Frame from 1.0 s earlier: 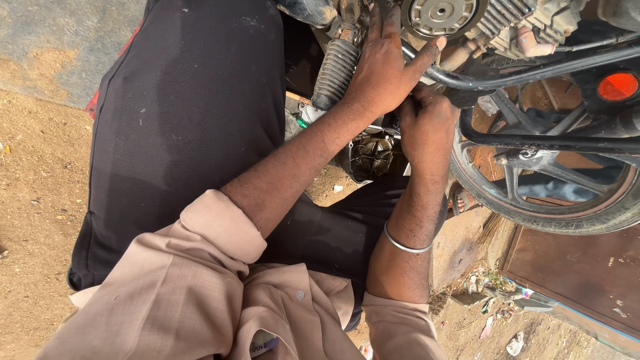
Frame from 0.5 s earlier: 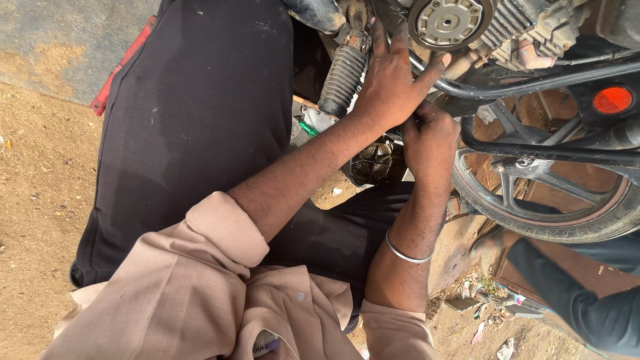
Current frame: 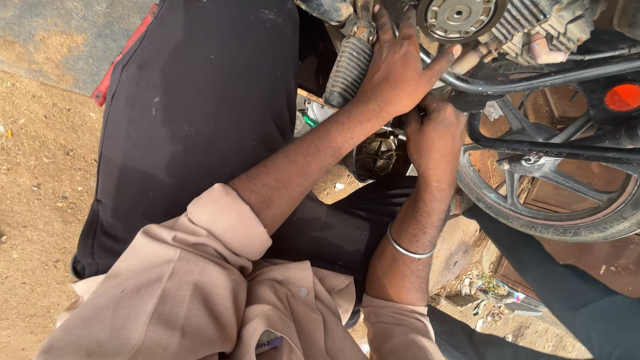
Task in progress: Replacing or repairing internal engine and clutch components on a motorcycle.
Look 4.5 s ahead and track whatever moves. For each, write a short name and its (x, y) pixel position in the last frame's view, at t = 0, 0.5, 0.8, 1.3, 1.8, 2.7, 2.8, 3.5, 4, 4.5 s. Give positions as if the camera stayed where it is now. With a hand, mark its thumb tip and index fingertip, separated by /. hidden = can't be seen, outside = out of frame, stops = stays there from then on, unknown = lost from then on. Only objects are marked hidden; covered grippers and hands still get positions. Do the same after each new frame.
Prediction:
thin metal hacksaw blade: hidden hidden hidden hidden hidden (428, 120) (432, 132) (408, 137) (429, 155) (439, 186)
grey cloth rag: hidden hidden hidden hidden hidden hidden hidden (269, 124) (322, 165) (395, 183)
left hand: (456, 56)/(411, 5) (462, 64)/(410, 15) (457, 83)/(407, 31) (451, 63)/(401, 17) (451, 64)/(404, 12) (442, 113)/(413, 96) (426, 135)/(411, 99) (248, 151)/(260, 122) (293, 197)/(326, 178) (370, 191)/(411, 173)
right hand: (408, 106)/(410, 98) (418, 114)/(421, 102) (427, 117)/(426, 115) (421, 108)/(424, 100) (419, 102)/(417, 97) (437, 145)/(442, 131) (441, 161)/(446, 145) (446, 177)/(446, 167) (451, 186)/(452, 181) (415, 187)/(427, 178)

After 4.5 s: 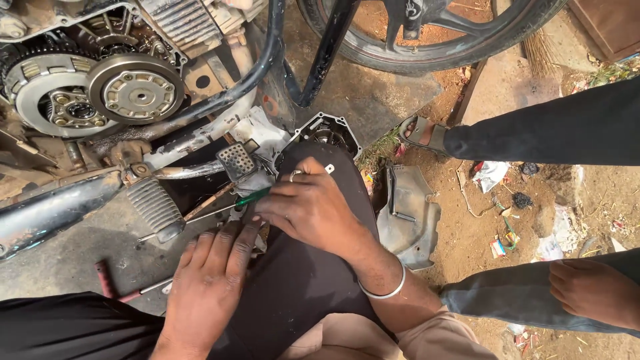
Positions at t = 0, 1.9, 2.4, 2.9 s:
thin metal hacksaw blade: (280, 194) (251, 201) (201, 188) (221, 187)
grey cloth rag: (252, 230) (133, 284) (212, 202) hidden
left hand: (246, 253)/(247, 217) (128, 309)/(117, 290) (220, 230)/(207, 212) unknown
right hand: (259, 221)/(259, 207) (309, 192)/(305, 175) (287, 204)/(279, 187) (286, 203)/(283, 199)

